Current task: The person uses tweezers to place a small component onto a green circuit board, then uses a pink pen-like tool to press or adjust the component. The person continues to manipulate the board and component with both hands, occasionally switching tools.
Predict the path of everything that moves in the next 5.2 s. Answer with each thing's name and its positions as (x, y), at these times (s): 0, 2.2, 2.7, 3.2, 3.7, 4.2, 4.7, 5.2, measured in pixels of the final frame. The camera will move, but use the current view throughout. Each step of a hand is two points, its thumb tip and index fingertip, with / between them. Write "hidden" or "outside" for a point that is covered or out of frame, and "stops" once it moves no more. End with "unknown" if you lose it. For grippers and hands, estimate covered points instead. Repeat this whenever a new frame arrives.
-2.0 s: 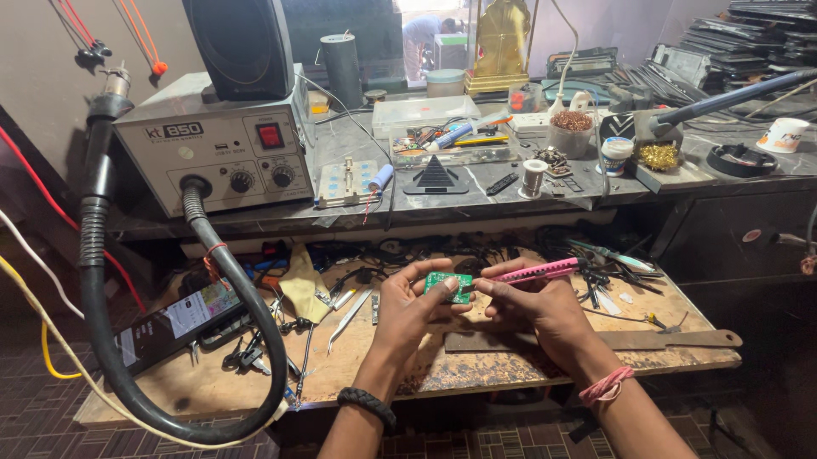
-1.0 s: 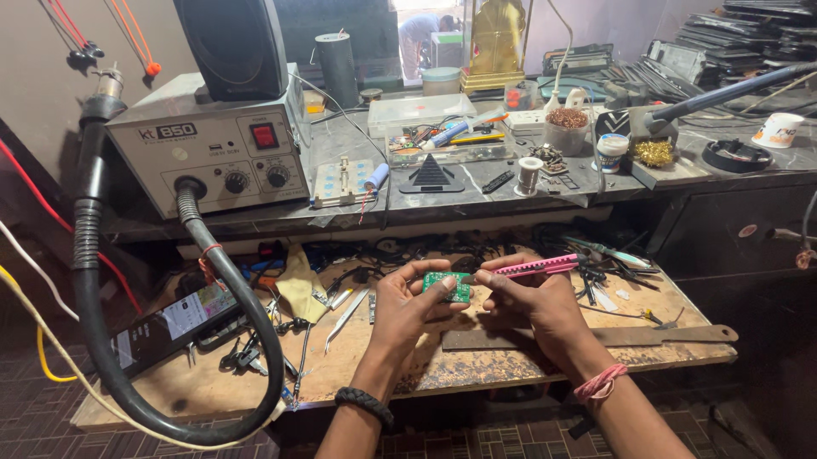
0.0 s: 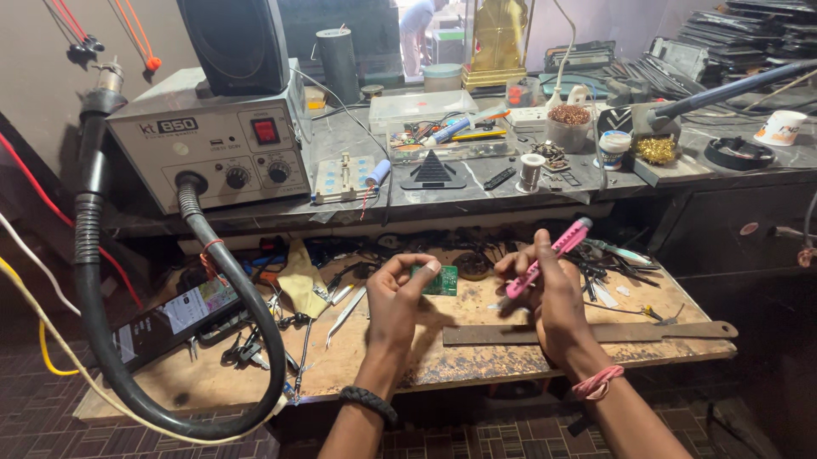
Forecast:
small green circuit board: (437, 279) (447, 308) stops
pink pen-like cutter: (549, 258) (483, 290) stops
blue-grey soldering iron: (724, 93) (728, 172) (584, 279) (566, 268) stops
left hand: (434, 270)/(437, 264) (433, 293)/(448, 273) (443, 281)/(447, 272) stops
right hand: (539, 239)/(520, 275) outside/(769, 159) (558, 268)/(544, 265) (524, 261)/(526, 264) (527, 261)/(529, 269) (524, 264)/(525, 269) (528, 259)/(532, 271) (528, 261)/(531, 273)

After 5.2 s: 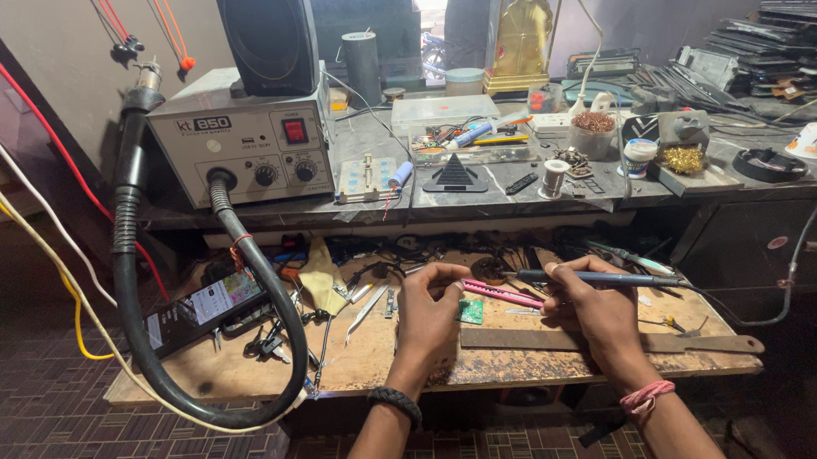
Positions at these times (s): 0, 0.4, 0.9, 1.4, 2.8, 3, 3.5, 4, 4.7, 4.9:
blue-grey soldering iron: (594, 278) (593, 279) (594, 279) (593, 280) (604, 275) (604, 278) (591, 285) (581, 297) stops
right hand: (551, 267)/(553, 279) (551, 267)/(554, 277) (553, 268)/(555, 278) (553, 268)/(555, 278) (577, 254)/(558, 262) (580, 260)/(561, 268) (562, 269)/(540, 269) (529, 303)/(525, 297) (536, 295)/(535, 302) (526, 302)/(523, 302)

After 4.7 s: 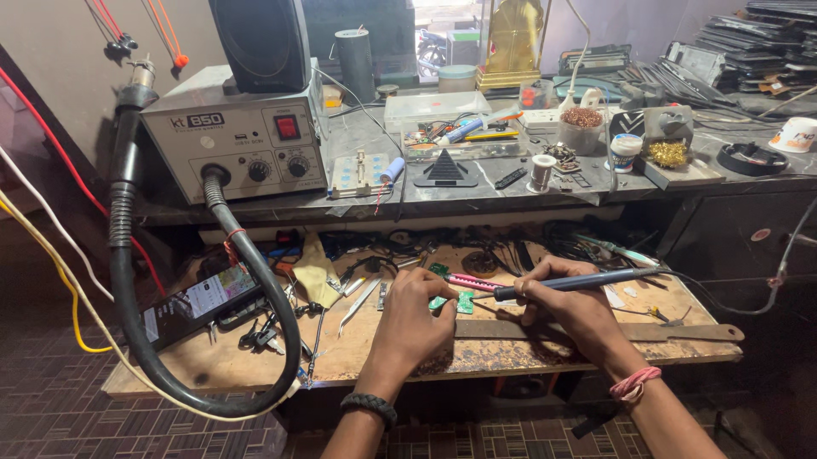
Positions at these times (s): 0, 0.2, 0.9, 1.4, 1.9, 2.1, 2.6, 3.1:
right hand: (524, 285)/(523, 292) (515, 292)/(512, 292) (503, 298)/(507, 293) stops

